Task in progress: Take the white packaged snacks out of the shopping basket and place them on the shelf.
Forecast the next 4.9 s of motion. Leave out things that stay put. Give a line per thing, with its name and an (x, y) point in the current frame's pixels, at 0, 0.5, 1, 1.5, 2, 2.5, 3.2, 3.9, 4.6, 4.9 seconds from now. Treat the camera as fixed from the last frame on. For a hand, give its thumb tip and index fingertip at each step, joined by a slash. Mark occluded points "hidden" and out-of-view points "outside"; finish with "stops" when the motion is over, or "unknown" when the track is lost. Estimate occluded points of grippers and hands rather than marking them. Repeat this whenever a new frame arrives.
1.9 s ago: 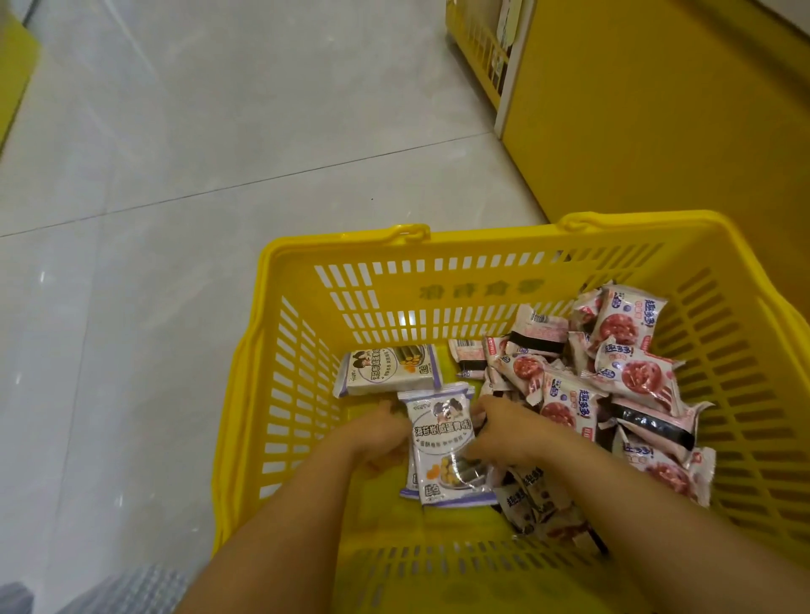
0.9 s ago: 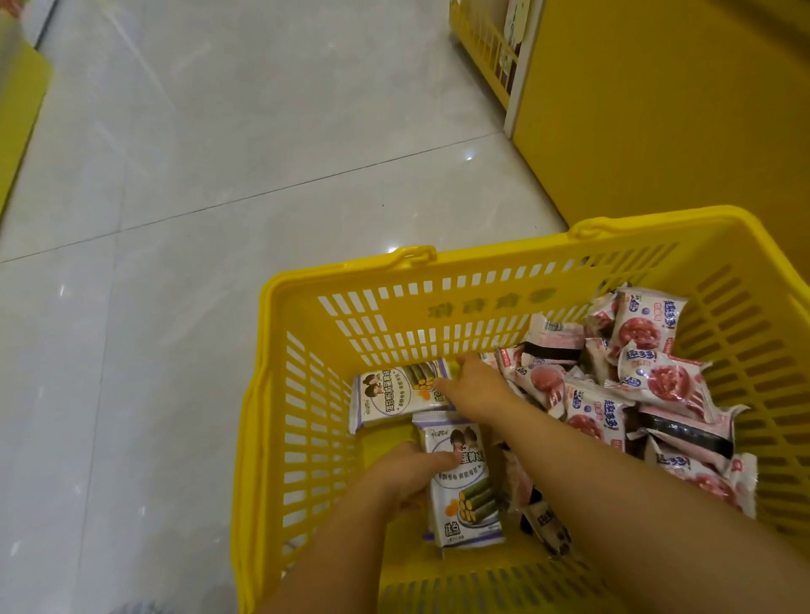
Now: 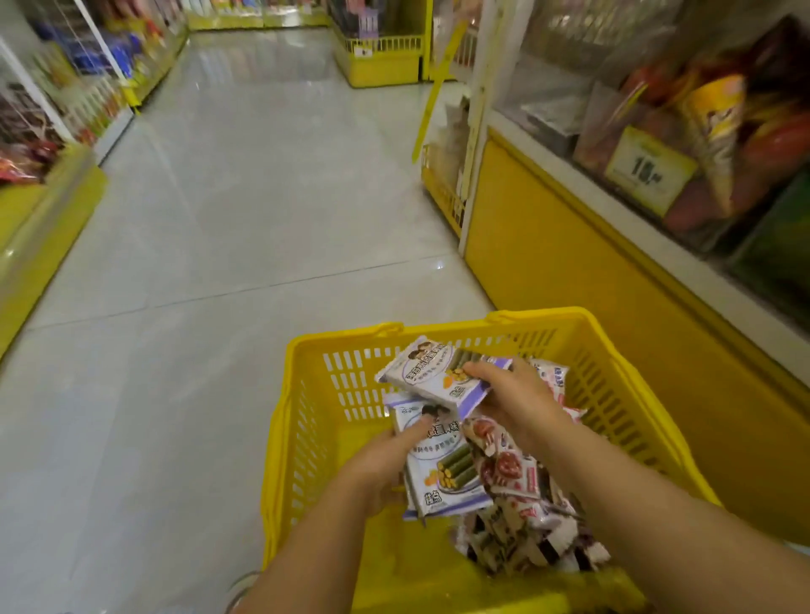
stack of white seaweed roll packets: (439, 458) (580, 350) hidden hidden hidden hidden hidden hidden hidden hidden
white seaweed roll packet: (443, 373) outside hidden hidden hidden hidden hidden hidden hidden hidden
left hand: (435, 415)/(435, 434) (684, 232)/(591, 262) unknown
right hand: (461, 370)/(469, 373) (719, 329)/(738, 214) unknown

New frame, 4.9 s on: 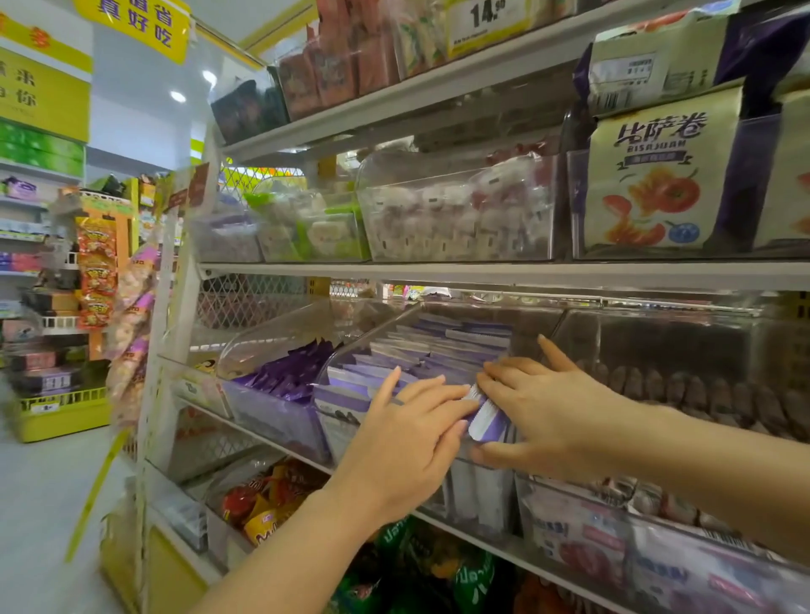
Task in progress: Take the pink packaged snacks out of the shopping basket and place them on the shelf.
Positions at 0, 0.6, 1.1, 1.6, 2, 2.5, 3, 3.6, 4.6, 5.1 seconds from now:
stack of white seaweed roll packets: (483, 449) (492, 476) stops
left hand: (464, 415)/(483, 393) outside outside outside outside outside outside outside outside outside
right hand: (466, 449)/(470, 373) outside outside outside outside outside outside outside outside outside

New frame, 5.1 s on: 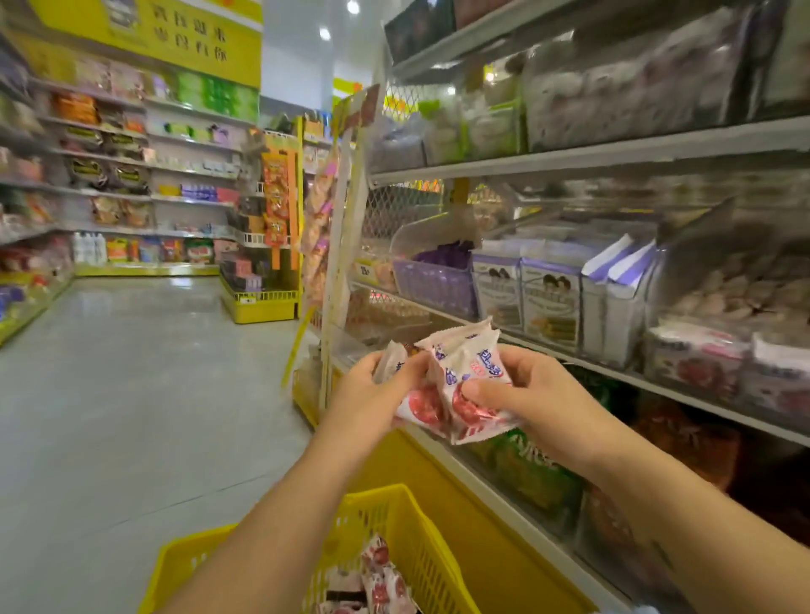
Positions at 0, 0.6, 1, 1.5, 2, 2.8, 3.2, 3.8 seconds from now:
bunch of pink snack packets: (418, 395) (673, 222) (793, 222) (749, 238) (746, 244) (741, 242) (743, 247) (751, 240)
pink snack packet: (471, 386) (729, 224) (789, 217) hidden hidden hidden hidden hidden
left hand: (423, 356)/(415, 360) (668, 61)/(627, 168) (693, 260)/(686, 246) (666, 267)/(680, 252) (665, 272)/(683, 251) (665, 274)/(685, 253) (664, 275)/(686, 252) (651, 275)/(671, 248)
right hand: (458, 392)/(450, 371) (699, 212)/(642, 196) (753, 229)/(788, 218) (721, 227)/(769, 203) (729, 252)/(734, 213) (727, 252)/(742, 217) (732, 267)/(726, 218) (751, 256)/(739, 204)

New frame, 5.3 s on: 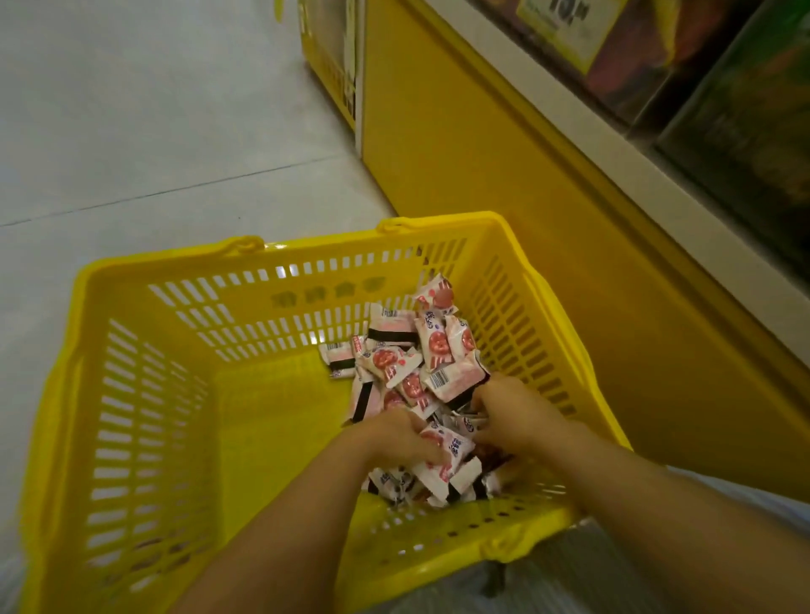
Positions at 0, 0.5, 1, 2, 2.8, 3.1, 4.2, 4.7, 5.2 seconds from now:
bunch of pink snack packets: (443, 449) (420, 377) (376, 375) (405, 339) (429, 319) hidden hidden hidden hidden
left hand: (449, 456)/(430, 440) (414, 353)/(411, 354) (388, 354)/(383, 358) (424, 322)/(415, 316) (460, 293)/(436, 278) outside unknown
right hand: (476, 431)/(474, 412) (422, 367)/(431, 343) (454, 473)/(439, 457) (422, 327)/(430, 292) (523, 359)/(506, 309) outside unknown

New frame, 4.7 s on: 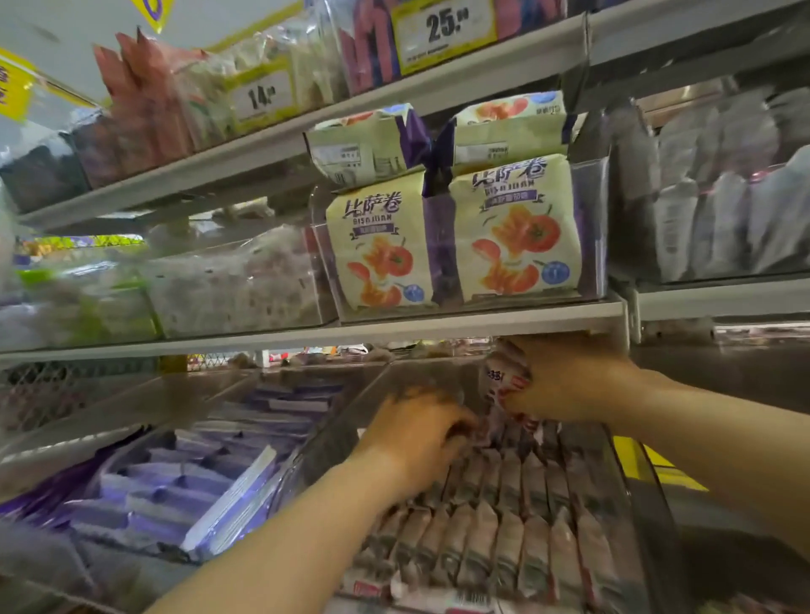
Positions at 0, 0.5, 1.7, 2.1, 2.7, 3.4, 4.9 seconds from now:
bunch of pink snack packets: (504, 384) (468, 392) (478, 407) (465, 421) (391, 509) stops
left hand: (465, 427)/(477, 416) (434, 424)/(452, 380) (471, 417)/(471, 368) (450, 420)/(453, 367) outside outside outside
right hand: (499, 389)/(503, 363) (465, 403)/(476, 370) (484, 426)/(464, 383) (480, 441)/(444, 389) outside outside outside

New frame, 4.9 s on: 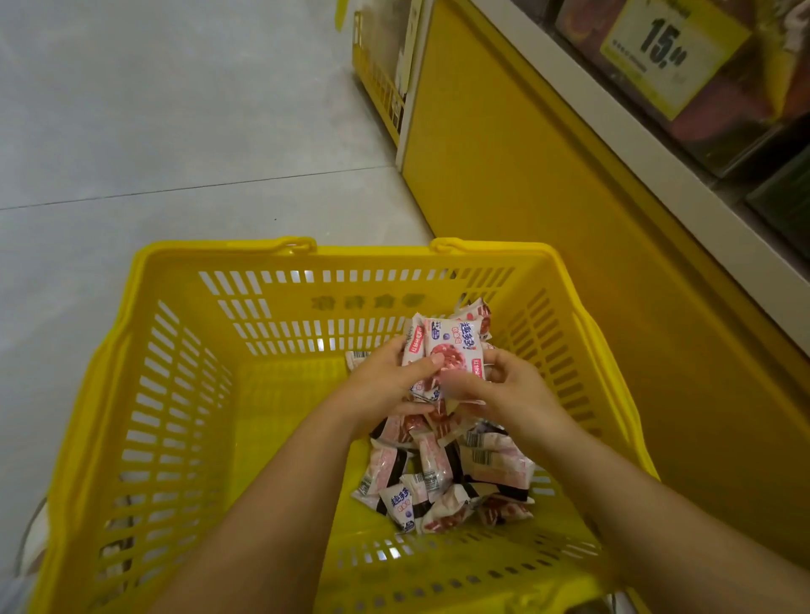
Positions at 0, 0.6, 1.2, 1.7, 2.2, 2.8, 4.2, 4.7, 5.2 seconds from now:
bunch of pink snack packets: (444, 358) (408, 368) (420, 330) outside hidden hidden hidden hidden hidden
left hand: (445, 354)/(439, 344) (418, 362)/(412, 350) (423, 318)/(403, 298) unknown
right hand: (446, 375)/(457, 359) (466, 329)/(472, 292) (535, 275)/(539, 284) outside unknown

